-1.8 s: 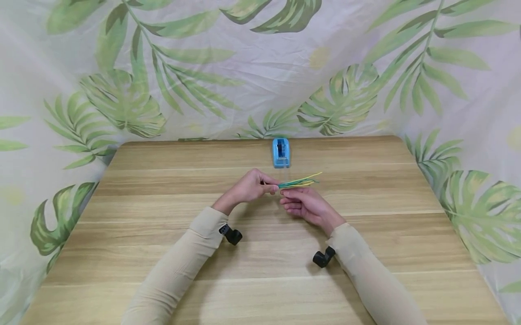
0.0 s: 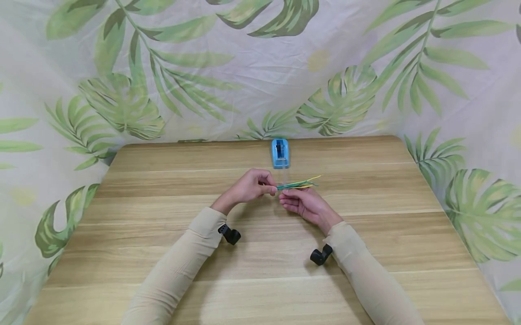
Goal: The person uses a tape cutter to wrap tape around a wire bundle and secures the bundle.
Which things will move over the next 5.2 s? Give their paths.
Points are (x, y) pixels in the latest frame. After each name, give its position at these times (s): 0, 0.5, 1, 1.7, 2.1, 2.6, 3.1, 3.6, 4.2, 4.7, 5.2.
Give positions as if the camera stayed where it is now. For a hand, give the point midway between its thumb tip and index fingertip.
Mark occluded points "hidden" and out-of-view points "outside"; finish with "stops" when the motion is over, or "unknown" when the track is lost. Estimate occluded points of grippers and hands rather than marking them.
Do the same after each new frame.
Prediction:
right hand: (273, 191) (273, 187) (276, 180) (278, 183) stops

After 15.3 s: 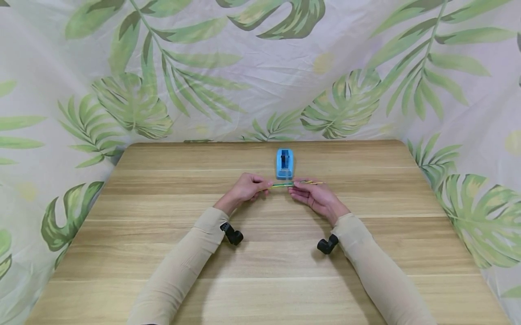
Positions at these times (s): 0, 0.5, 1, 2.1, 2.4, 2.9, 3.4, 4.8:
left hand: (262, 185) (263, 184) (263, 183) (258, 177) (258, 178) (259, 179) (260, 179) (259, 174)

